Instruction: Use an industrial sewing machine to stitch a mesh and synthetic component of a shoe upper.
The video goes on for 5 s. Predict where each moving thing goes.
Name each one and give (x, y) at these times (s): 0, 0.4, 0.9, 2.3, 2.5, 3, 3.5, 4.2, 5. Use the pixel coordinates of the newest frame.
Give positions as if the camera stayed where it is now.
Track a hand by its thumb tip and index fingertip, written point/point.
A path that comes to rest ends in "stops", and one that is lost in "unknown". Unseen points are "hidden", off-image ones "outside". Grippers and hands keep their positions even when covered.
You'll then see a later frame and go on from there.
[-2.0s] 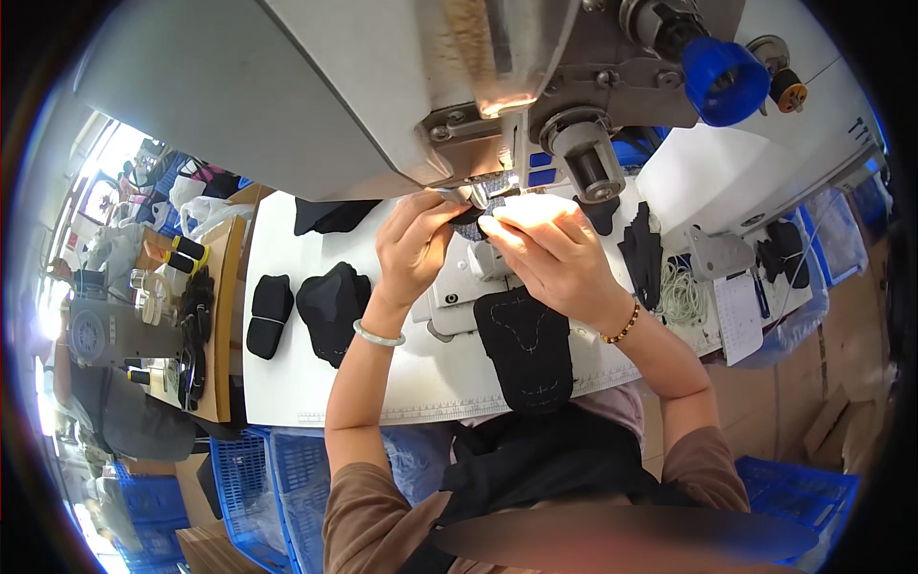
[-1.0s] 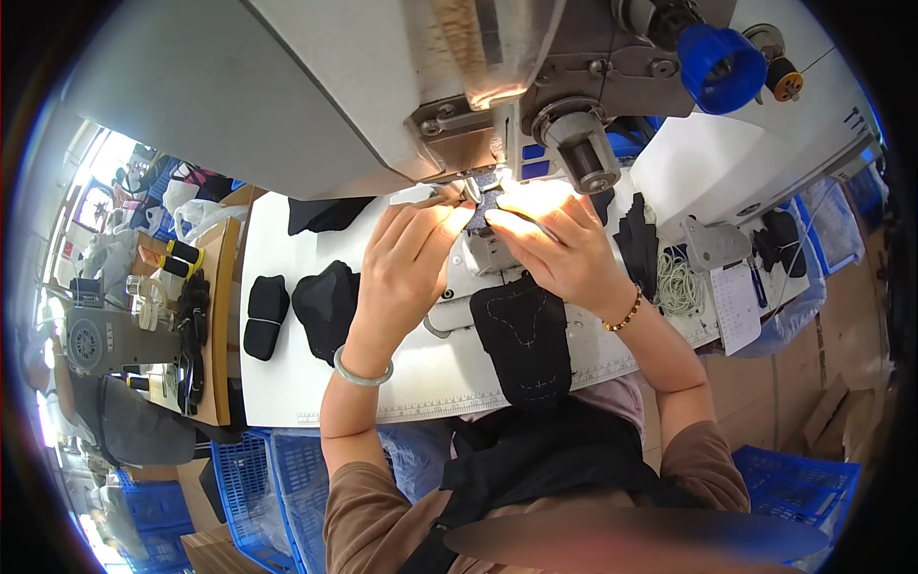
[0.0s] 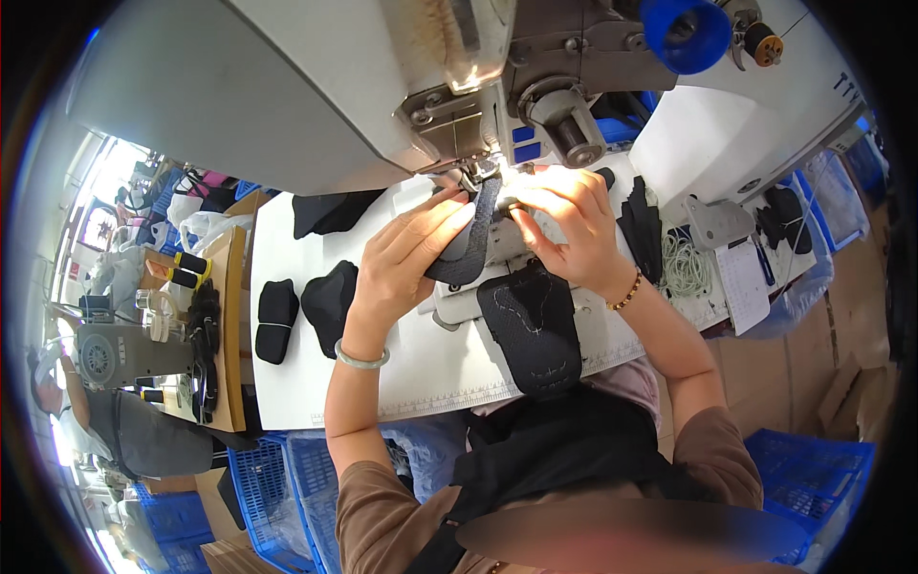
black mesh shoe tongue with stitched patch: (470, 232) (493, 234) (485, 220) (448, 205) (445, 210) (449, 223) (463, 227) (469, 240) (489, 226)
left hand: (438, 249)/(465, 211) (474, 259)/(480, 214) (472, 255)/(483, 226) (428, 176)/(429, 169) (430, 183)/(432, 173) (432, 194)/(452, 183) (451, 226)/(453, 201) (450, 224)/(458, 206) (486, 215)/(473, 191)
right hand: (517, 216)/(522, 195) (522, 252)/(526, 240) (535, 250)/(532, 246) (504, 224)/(496, 204) (505, 222)/(498, 203) (498, 239)/(481, 215) (506, 253)/(482, 230) (527, 255)/(507, 226) (536, 228)/(519, 199)

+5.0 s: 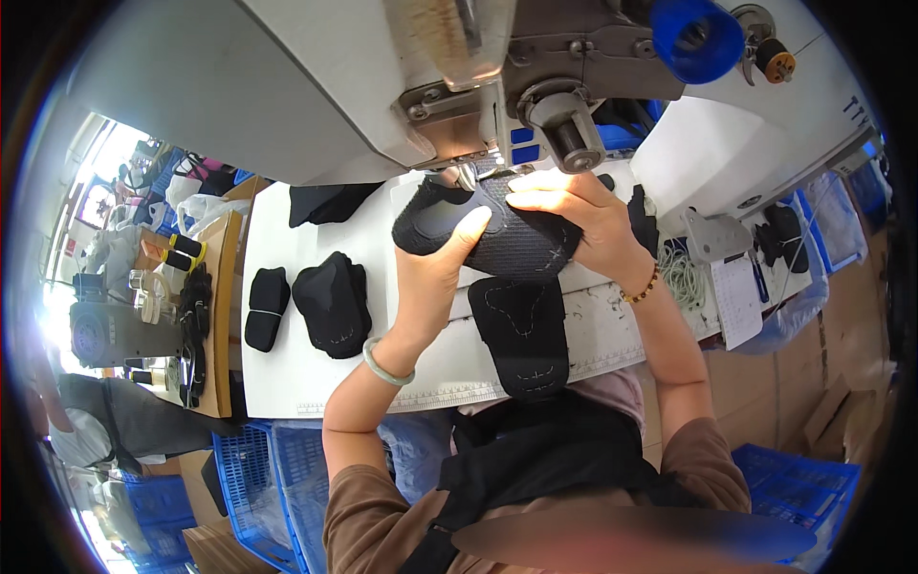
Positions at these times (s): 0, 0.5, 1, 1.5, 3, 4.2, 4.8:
black mesh shoe tongue with stitched patch: (483, 227) (473, 223) (472, 218) (433, 203) (332, 303) stops
black mesh shoe tongue with chalk outline: (521, 333) (521, 333) (521, 333) (521, 333) (507, 286) (492, 262) (483, 272)
black three-lobed synthetic patch: (607, 182) (607, 182) (607, 182) (592, 196) (518, 275) (499, 256) (484, 265)
left hand: (482, 215)/(470, 190) (451, 199)/(451, 187) (434, 191)/(444, 185) (395, 179)/(398, 174) (503, 267)/(513, 261) unknown
right hand: (532, 231)/(516, 200) (538, 227)/(504, 211) (546, 214)/(529, 200) (589, 204)/(601, 190) (527, 301)/(542, 283) (510, 268)/(530, 278) (527, 276)/(534, 271)

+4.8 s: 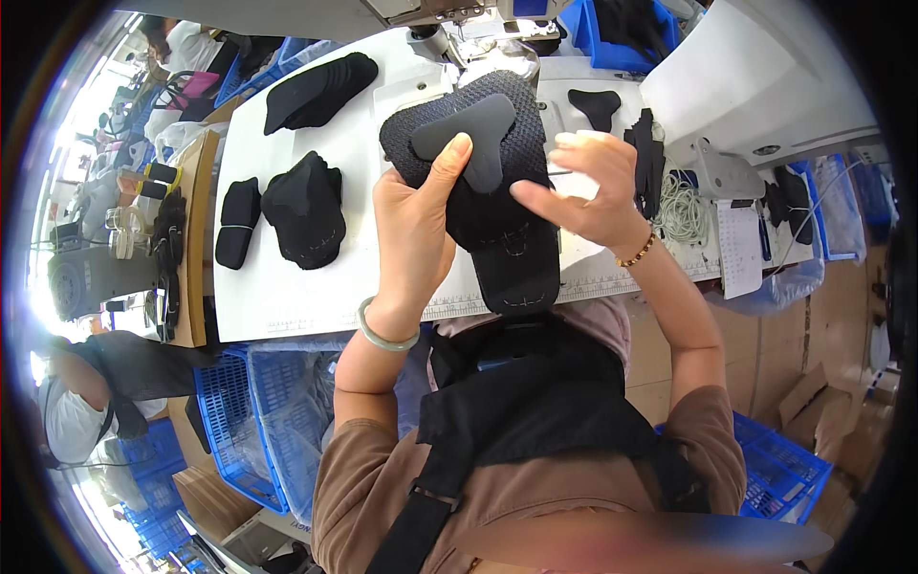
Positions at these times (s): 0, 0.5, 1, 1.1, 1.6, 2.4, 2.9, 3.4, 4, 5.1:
black mesh shoe tongue with chalk outline: (470, 158) (438, 159) (464, 112) (465, 111) (468, 113) (463, 111) (462, 100) (459, 94) (460, 91) (445, 106)
black three-lobed synthetic patch: (472, 136) (423, 134) (444, 80) (448, 80) (454, 84) (448, 83) (443, 78) (436, 75) (414, 88) (431, 112)
left hand: (460, 141)/(470, 128) (411, 136)/(421, 125) (428, 71)/(442, 70) (430, 71)/(443, 72) (435, 76)/(446, 76) (428, 78)/(439, 72) (430, 68)/(440, 61) (425, 61)/(443, 60) (425, 76)/(445, 76) (429, 100)/(432, 84)
right hand: (520, 177)/(530, 167) (497, 178)/(458, 173) (498, 129)/(472, 98) (500, 131)/(475, 97) (506, 131)/(477, 98) (511, 130)/(477, 97) (524, 136)/(484, 100) (528, 142)/(492, 109) (555, 100)/(520, 71) (556, 66)/(569, 37)

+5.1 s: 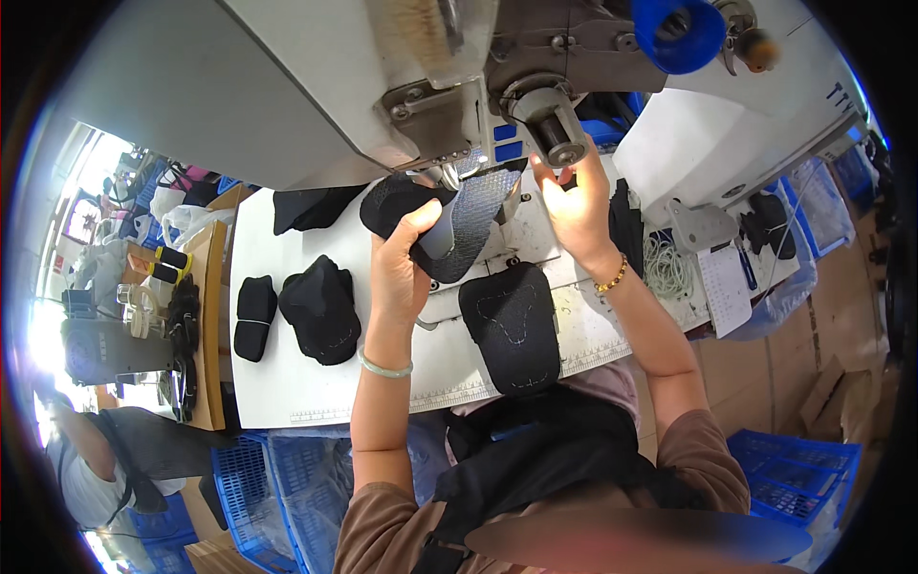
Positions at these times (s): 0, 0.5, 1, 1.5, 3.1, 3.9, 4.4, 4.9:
black mesh shoe tongue with chalk outline: (442, 218) (451, 223) (453, 219) (460, 214) (447, 206) (461, 200) (463, 200) (434, 221)
black three-lobed synthetic patch: (430, 224) (450, 230) (453, 223) (474, 221) (443, 199) (450, 205) (433, 216) (416, 227)
left hand: (427, 211)/(427, 194) (443, 215)/(442, 213) (414, 278)/(404, 262) (460, 252)/(452, 214) (429, 204)/(434, 190) (423, 212)/(439, 195) (434, 227)/(445, 204) (425, 225)/(428, 190)
right hand: (533, 162)/(542, 135) (535, 171)/(550, 160) (518, 212)/(518, 250) (513, 229)/(518, 258) (484, 234)/(469, 213) (480, 230)/(474, 216) (490, 217)/(483, 200) (491, 213)/(485, 189)

